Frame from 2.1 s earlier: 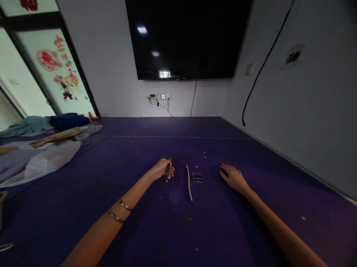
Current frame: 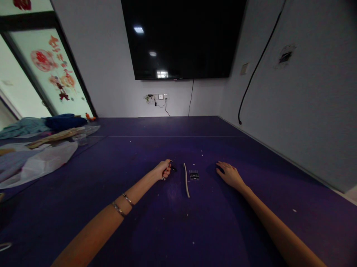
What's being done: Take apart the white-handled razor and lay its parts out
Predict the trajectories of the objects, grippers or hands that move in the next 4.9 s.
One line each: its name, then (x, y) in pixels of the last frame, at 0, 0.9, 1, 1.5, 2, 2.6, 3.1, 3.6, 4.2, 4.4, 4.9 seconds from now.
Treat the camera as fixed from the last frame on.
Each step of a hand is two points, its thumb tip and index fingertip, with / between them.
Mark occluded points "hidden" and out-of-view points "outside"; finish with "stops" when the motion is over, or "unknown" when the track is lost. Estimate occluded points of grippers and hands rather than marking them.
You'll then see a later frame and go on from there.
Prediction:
white and black razor handle: (167, 168) (176, 165) (175, 165) (177, 163) (182, 167) (186, 165) (187, 166) (189, 168) (189, 168) (188, 168) (187, 165)
cream toothbrush: (186, 180) (186, 180) (186, 180) (186, 180) (187, 181) (213, 153) (211, 164) (211, 162) stops
left hand: (171, 161)/(170, 165) (181, 163)/(181, 160) (181, 164)/(180, 161) (181, 162)/(179, 158) (187, 166)/(185, 163) (191, 169)/(190, 166) (192, 170)/(194, 167) (192, 171)/(195, 170) (192, 171)/(193, 169) (192, 170)/(193, 168) (190, 169)/(192, 166)
right hand: (217, 169)/(216, 164) (217, 169)/(216, 165) (218, 170)/(216, 165) (196, 173)/(197, 176) (186, 180)/(189, 182) (217, 157)/(213, 156) (216, 167)/(210, 165) (216, 163)/(211, 161) stops

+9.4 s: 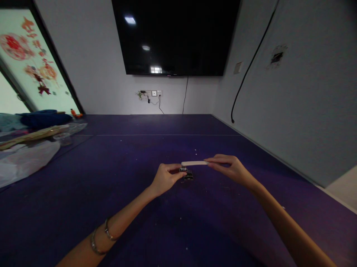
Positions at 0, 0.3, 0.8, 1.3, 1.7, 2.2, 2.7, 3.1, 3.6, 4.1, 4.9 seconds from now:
white and black razor handle: (182, 171) (181, 170) (181, 171) (174, 164) (174, 160) (177, 162) stops
cream toothbrush: (205, 162) (207, 163) (207, 158) (205, 155) (193, 174) (194, 179) (192, 186) (191, 186) (188, 193) (190, 193) (186, 199)
left hand: (185, 173)/(187, 171) (186, 173)/(187, 171) (186, 172)/(186, 171) (180, 164)/(180, 162) (174, 159)/(178, 164) (177, 161)/(181, 167) (177, 162)/(181, 166) stops
right hand: (209, 165)/(203, 162) (211, 165)/(205, 162) (211, 161)/(206, 157) (205, 161)/(205, 156) (192, 168)/(188, 174) (193, 176)/(191, 182) (192, 180)/(188, 187) (191, 180)/(188, 186) (190, 184)/(186, 190) (190, 185)/(186, 190) (187, 191)/(182, 197)

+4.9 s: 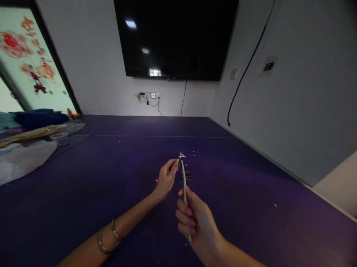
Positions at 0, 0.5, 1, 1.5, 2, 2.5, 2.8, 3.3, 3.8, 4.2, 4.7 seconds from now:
white and black razor handle: (177, 162) (179, 165) (179, 168) (180, 170) (183, 178) (182, 173) (179, 169) (181, 172) (181, 172) (181, 172) (177, 166)
cream toothbrush: (185, 197) (214, 160) (200, 166) (200, 167) (201, 169) (207, 165) (207, 162) (209, 164) (206, 167) (208, 165) (209, 155)
left hand: (178, 163)/(181, 164) (183, 165)/(184, 168) (183, 168)/(183, 171) (185, 171)/(184, 176) (185, 172)/(186, 180) (185, 170)/(186, 177) (184, 169)/(186, 173) (186, 173)/(186, 177) (185, 173)/(185, 178) (185, 173)/(185, 177) (181, 166)/(181, 172)
right hand: (186, 189)/(182, 195) (211, 153)/(212, 171) (200, 161)/(207, 176) (200, 162)/(207, 176) (202, 162)/(208, 176) (207, 159)/(211, 172) (207, 157)/(213, 170) (208, 157)/(218, 171) (206, 158)/(218, 172) (207, 158)/(219, 171) (209, 152)/(211, 165)

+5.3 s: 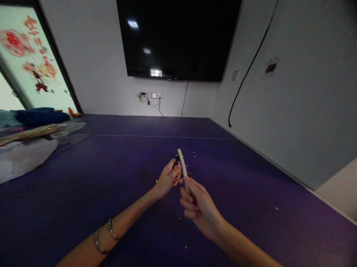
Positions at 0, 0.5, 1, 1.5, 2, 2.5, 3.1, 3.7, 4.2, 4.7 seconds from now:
white and black razor handle: (176, 164) (177, 161) (178, 164) (178, 165) (178, 167) (177, 174) (179, 181) stops
cream toothbrush: (185, 176) (182, 191) (185, 187) (188, 180) (188, 183) (202, 161) (196, 168) stops
left hand: (183, 165)/(179, 169) (183, 165)/(180, 169) (184, 166)/(181, 171) (184, 166)/(181, 170) (185, 167)/(182, 172) (185, 165)/(183, 170) (185, 177)/(186, 178) (187, 179)/(187, 180) stops
right hand: (185, 179)/(183, 187) (183, 189)/(179, 198) (186, 188)/(181, 197) (187, 186)/(183, 195) (188, 186)/(184, 196) (201, 161)/(196, 161) (195, 166)/(198, 175) stops

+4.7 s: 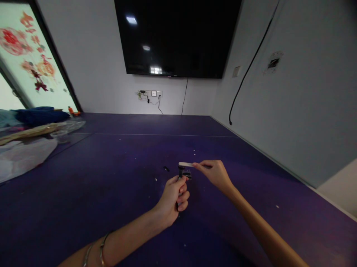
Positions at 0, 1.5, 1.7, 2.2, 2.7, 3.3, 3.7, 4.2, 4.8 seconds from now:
white and black razor handle: (180, 181) (180, 173) (180, 172) (179, 172) (174, 167) (164, 158) (165, 158) (166, 159) (167, 161)
cream toothbrush: (195, 165) (205, 167) (206, 170) (206, 169) (208, 154) (191, 183) (181, 188) stops
left hand: (189, 177)/(187, 180) (186, 174)/(187, 178) (186, 174)/(187, 178) (184, 171)/(185, 174) (179, 165)/(180, 168) (170, 153)/(170, 156) (172, 154)/(172, 157) (172, 155)/(172, 159) (173, 158)/(173, 161)
right hand: (195, 164)/(197, 170) (202, 166)/(203, 171) (204, 167)/(203, 173) (203, 166)/(208, 175) (207, 159)/(204, 161) (188, 177)/(192, 185) (180, 182)/(183, 185) (177, 181)/(183, 185) (191, 173)/(187, 172)

